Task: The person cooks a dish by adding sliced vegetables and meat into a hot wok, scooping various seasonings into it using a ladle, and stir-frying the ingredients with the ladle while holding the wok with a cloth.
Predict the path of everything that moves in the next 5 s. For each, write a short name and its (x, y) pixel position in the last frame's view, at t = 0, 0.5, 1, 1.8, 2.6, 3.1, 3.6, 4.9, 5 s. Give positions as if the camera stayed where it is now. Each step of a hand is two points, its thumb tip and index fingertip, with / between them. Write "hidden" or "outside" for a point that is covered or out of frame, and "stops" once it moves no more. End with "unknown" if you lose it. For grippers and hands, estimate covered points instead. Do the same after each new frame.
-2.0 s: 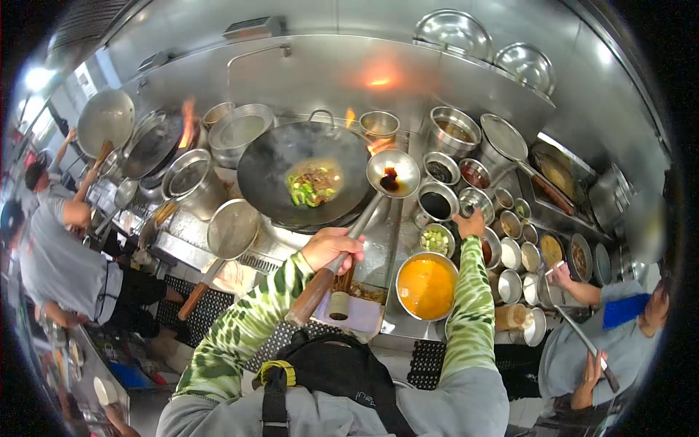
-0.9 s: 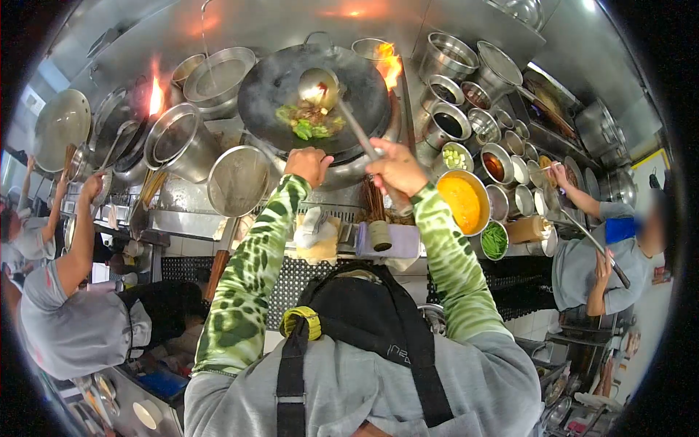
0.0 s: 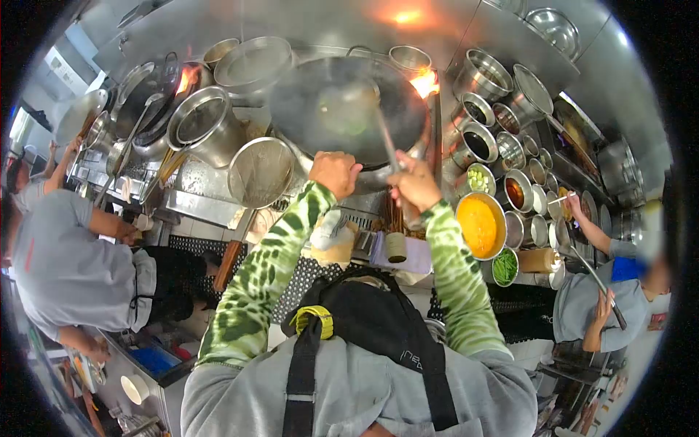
long-handled steel ladle: (384, 133) (390, 116) (370, 139) (401, 127) (407, 185) (386, 150) (388, 166) (420, 148) (425, 130)
large black wok with stir-fry: (347, 113) (348, 111) (351, 107) (349, 110) (343, 132) (343, 131) (349, 107) stops
left hand: (359, 166)/(349, 167) (356, 166)/(347, 168) (359, 165)/(349, 167) (355, 166)/(346, 168) (355, 188)/(340, 189) (345, 208)/(330, 212) (333, 172)/(330, 165) (382, 285)/(382, 279) (376, 285)/(376, 278)
right hand: (392, 175)/(392, 156) (401, 159)/(401, 135) (404, 200)/(396, 166) (404, 174)/(409, 152) (474, 272)/(464, 229) (411, 233)/(414, 197) (383, 247)/(400, 221) (427, 256)/(442, 217) (434, 236)/(450, 192)

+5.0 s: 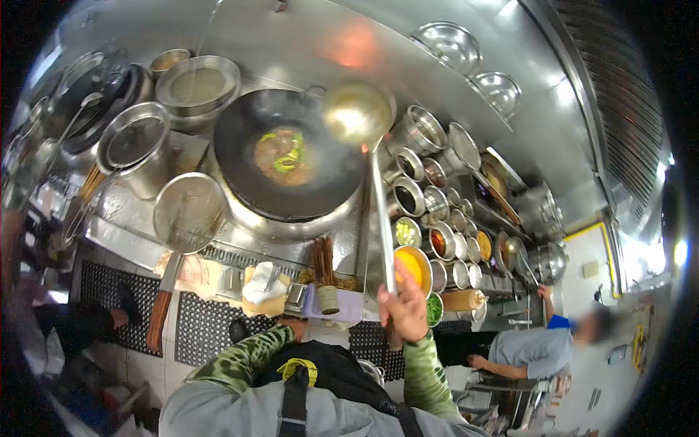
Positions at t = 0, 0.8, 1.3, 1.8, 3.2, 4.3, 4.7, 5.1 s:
long-handled steel ladle: (379, 197) (199, 91) (201, 68) (251, 68) (481, 371) (494, 349) (494, 349) (505, 342)
left hand: (303, 332)/(301, 324) (197, 342)/(191, 340) (198, 343)/(193, 344) (199, 342)/(194, 343) (476, 316)/(477, 312) (467, 308)/(468, 306) (477, 311)/(478, 310) (508, 299)/(508, 298)
right hand: (383, 298)/(398, 257) (208, 112)/(215, 103) (224, 56)/(223, 63) (265, 113)/(272, 91) (455, 392)/(457, 387) (479, 360)/(480, 356) (476, 361)/(478, 358) (487, 364)/(488, 356)

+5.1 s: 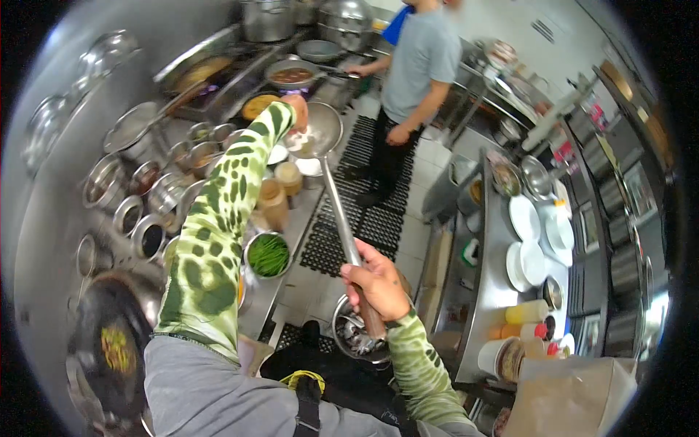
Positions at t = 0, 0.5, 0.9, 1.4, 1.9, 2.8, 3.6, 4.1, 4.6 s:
long-handled steel ladle: (335, 202) (153, 388) (103, 413) (106, 387) (108, 390) (121, 390) (123, 390) (123, 384) (128, 387)
white cloth: (210, 411) (210, 411) (210, 411) (210, 411) (210, 411) (204, 407) (161, 424) (151, 404) (150, 406)
left hand: (301, 130)/(300, 129) (110, 278)/(110, 273) (76, 376)/(74, 374) (67, 394)/(69, 395) (72, 389)/(75, 392) (214, 417)/(192, 408) (142, 431)/(150, 420) (137, 406)/(141, 405) (134, 409)/(141, 407)
right hand: (344, 271)/(344, 242) (226, 417)/(207, 397) (142, 430)/(135, 419) (135, 424)/(135, 405) (132, 417)/(131, 400) (144, 403)/(139, 394) (150, 407)/(139, 389) (161, 400)/(143, 379) (164, 406)/(148, 385)

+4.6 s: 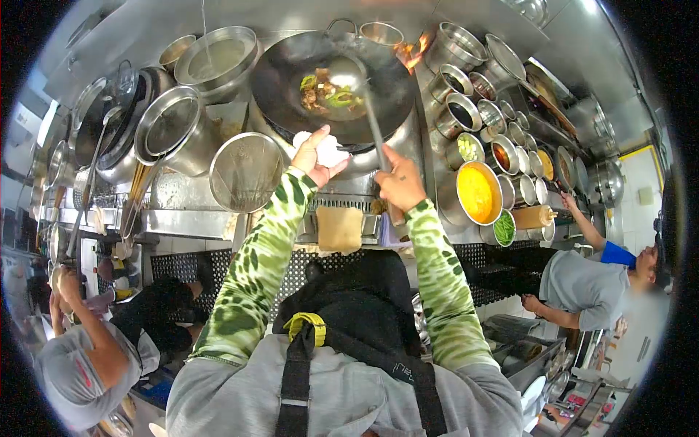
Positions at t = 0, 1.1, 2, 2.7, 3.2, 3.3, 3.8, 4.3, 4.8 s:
long-handled steel ladle: (372, 122) (388, 129) (392, 147) (385, 143) (372, 108) (370, 111) (358, 108) (409, 155) (391, 112)
large black wok with stir-fry: (332, 91) (330, 92) (332, 111) (333, 95) (333, 88) (335, 88) (336, 88) (331, 108) (333, 95)
white cloth: (324, 150) (329, 155) (332, 183) (333, 152) (334, 149) (336, 149) (330, 150) (334, 170) (333, 168)
left hand: (326, 129)/(330, 139) (332, 144)/(334, 145) (335, 161)/(343, 165) (333, 138)/(336, 141) (335, 136)/(338, 139) (335, 136)/(338, 139) (334, 137)/(336, 140) (336, 146)/(343, 151) (329, 163)/(337, 166)
right hand: (380, 177)/(386, 151) (440, 208)/(432, 174) (473, 218)/(455, 179) (455, 213)/(443, 177) (384, 164)/(391, 139) (386, 172)/(390, 144) (398, 163)/(393, 134) (494, 237)/(479, 202) (455, 191)/(444, 155)

